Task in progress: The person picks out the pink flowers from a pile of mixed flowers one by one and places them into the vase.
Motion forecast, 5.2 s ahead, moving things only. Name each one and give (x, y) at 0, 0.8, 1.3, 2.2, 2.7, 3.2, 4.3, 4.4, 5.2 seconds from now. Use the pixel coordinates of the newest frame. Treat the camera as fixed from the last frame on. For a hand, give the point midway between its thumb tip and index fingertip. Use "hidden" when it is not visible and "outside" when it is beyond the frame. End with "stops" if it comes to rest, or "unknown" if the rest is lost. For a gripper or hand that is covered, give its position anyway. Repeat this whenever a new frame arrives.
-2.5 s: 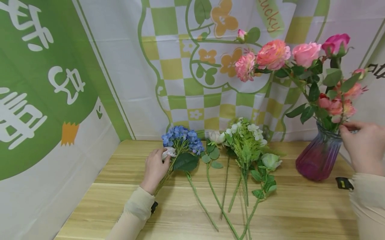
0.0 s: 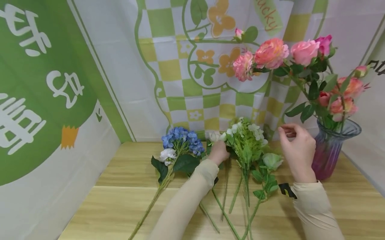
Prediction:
light pink rose: (227, 167) (218, 165) (213, 164) (211, 157) (214, 149) (214, 141) (211, 127) (210, 127) (213, 126)
left hand: (222, 154) (216, 154) (209, 151) (203, 150) (208, 143) (209, 136) (206, 125) (206, 126) (210, 127)
right hand: (273, 126) (276, 126) (277, 126) (274, 127) (274, 128) (273, 128) (266, 128) (264, 128) (240, 130)

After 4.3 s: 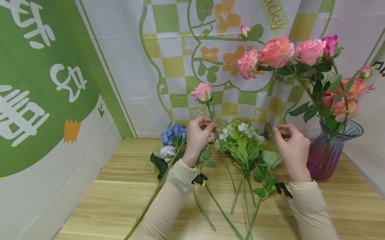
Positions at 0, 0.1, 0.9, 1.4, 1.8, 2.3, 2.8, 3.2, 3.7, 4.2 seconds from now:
light pink rose: (214, 125) (214, 125) (217, 124) (221, 125) (222, 127) (221, 128) (236, 123) (259, 115) (291, 109) (322, 98)
left hand: (209, 123) (209, 123) (213, 125) (217, 127) (217, 129) (217, 129) (209, 134) (202, 136) stops
right hand: (268, 127) (267, 127) (243, 128) (228, 139) (226, 141) (225, 142) (238, 138) (260, 131) (288, 121) (316, 107)

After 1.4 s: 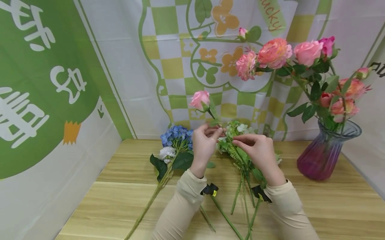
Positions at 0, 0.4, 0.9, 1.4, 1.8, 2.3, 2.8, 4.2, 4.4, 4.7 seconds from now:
light pink rose: (220, 126) (221, 128) (220, 129) (235, 124) (258, 115) (289, 109) (320, 98) hidden (353, 64) (353, 71)
left hand: (216, 128) (217, 130) (216, 129) (209, 135) (202, 137) stops
right hand: (227, 139) (225, 142) (224, 143) (237, 138) (259, 132) (287, 122) (314, 108) unknown

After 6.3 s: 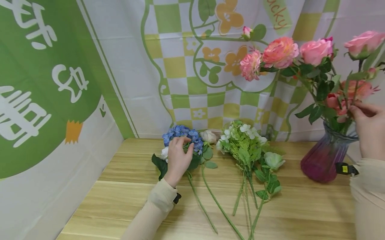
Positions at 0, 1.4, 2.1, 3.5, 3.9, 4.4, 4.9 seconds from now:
light pink rose: (357, 83) (358, 94) (356, 102) (356, 108) stops
left hand: (188, 141) (174, 145) (169, 148) (166, 148) (173, 144) (192, 146) (211, 149)
right hand: (346, 103) (346, 114) (348, 124) (344, 129) (345, 123) (319, 126) (288, 131)

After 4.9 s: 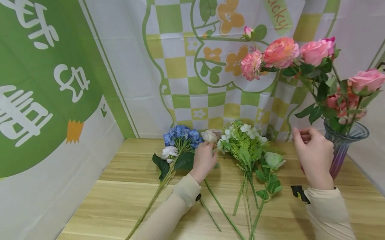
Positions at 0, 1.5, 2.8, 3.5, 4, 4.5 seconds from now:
pink peony spray with bud: hidden (246, 159) (236, 157) (229, 146) (219, 139) (218, 137)
left hand: (212, 148) (238, 153) (227, 150) (220, 140) (212, 132) (208, 129)
right hand: (288, 131) (289, 131) (287, 132) (286, 132) (283, 133) (269, 135)

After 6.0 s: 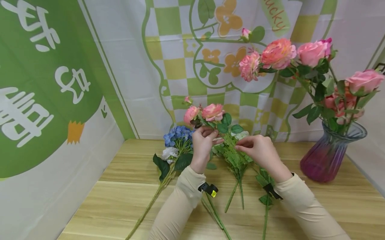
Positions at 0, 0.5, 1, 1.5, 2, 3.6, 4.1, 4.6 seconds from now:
pink peony spray with bud: (224, 134) (224, 135) (229, 131) (238, 122) (265, 107) (352, 73) (352, 63) (352, 51)
left hand: (212, 129) (212, 129) (209, 131) (207, 139) (202, 142) (194, 142) (188, 142) (186, 142)
right hand: (229, 146) (228, 147) (231, 142) (241, 134) (264, 121) (346, 72) unknown

